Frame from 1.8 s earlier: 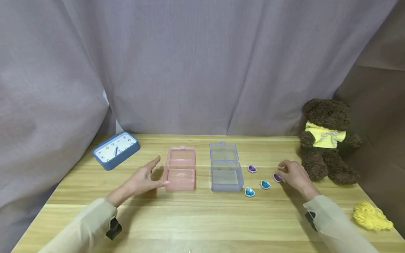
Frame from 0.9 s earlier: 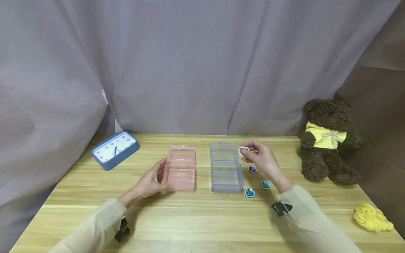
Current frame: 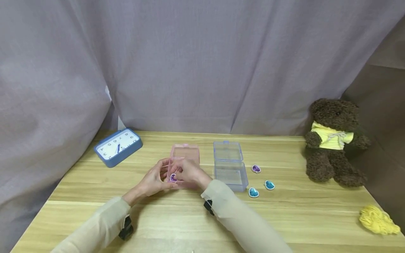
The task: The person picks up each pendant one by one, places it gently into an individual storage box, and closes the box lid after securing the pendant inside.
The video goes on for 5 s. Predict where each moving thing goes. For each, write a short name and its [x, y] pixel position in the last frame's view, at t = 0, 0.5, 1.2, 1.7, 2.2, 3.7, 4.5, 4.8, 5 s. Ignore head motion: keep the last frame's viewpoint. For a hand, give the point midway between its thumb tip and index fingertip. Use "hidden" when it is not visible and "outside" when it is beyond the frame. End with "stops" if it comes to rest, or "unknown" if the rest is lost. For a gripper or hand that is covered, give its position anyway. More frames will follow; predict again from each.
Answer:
purple heart pendant: [256, 169] [256, 169] [256, 169] [256, 169] [255, 169] [177, 166] [174, 172] stops
right hand: [182, 176] [181, 181] [205, 156] [264, 160] [261, 167] [185, 165] [183, 170] stops

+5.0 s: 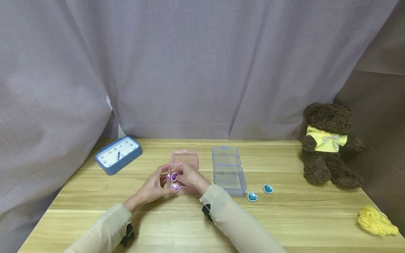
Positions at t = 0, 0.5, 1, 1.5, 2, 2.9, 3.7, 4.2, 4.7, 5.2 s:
turquoise heart pendant: [268, 189] [268, 189] [268, 189] [268, 189] [267, 188] [268, 181] [225, 178] [221, 186] stops
left hand: [182, 177] [181, 176] [195, 171] [225, 180] stops
right hand: [183, 177] [187, 172] [244, 158] [273, 175] [272, 186] [273, 178] [231, 177] [229, 184] [228, 185] [246, 167]

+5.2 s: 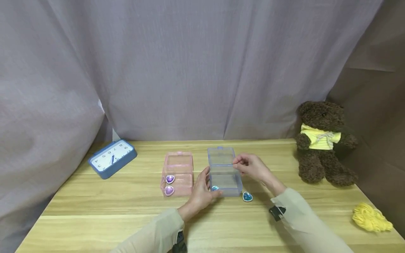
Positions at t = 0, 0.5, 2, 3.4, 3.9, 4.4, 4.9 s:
turquoise heart pendant: [247, 197] [247, 197] [252, 171] [214, 180] stops
right hand: [240, 167] [254, 194] [259, 170] [222, 177] [223, 177] [225, 178] [234, 167]

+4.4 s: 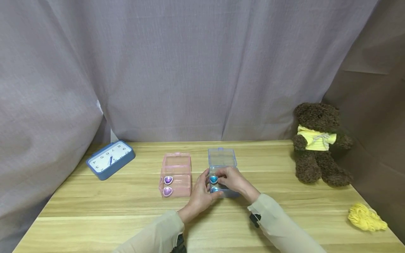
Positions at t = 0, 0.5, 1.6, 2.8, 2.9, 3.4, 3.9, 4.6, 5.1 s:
left hand: [222, 179] [222, 180] [222, 180] [220, 174] [220, 175] [220, 175] [218, 170] [172, 180] [173, 179]
right hand: [223, 179] [232, 168] [246, 164] [245, 176] [245, 176] [245, 176] [251, 168] [199, 150] [198, 155]

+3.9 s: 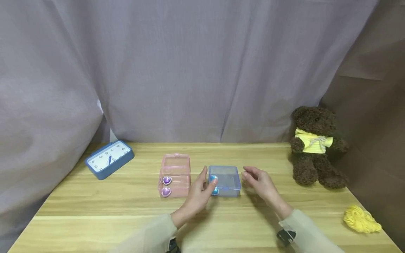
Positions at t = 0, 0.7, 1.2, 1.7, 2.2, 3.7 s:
left hand: [217, 171] [170, 180] [172, 179] [172, 179] [172, 180] [169, 176]
right hand: [249, 169] [198, 151] [197, 156] [196, 151] [194, 166] [194, 180]

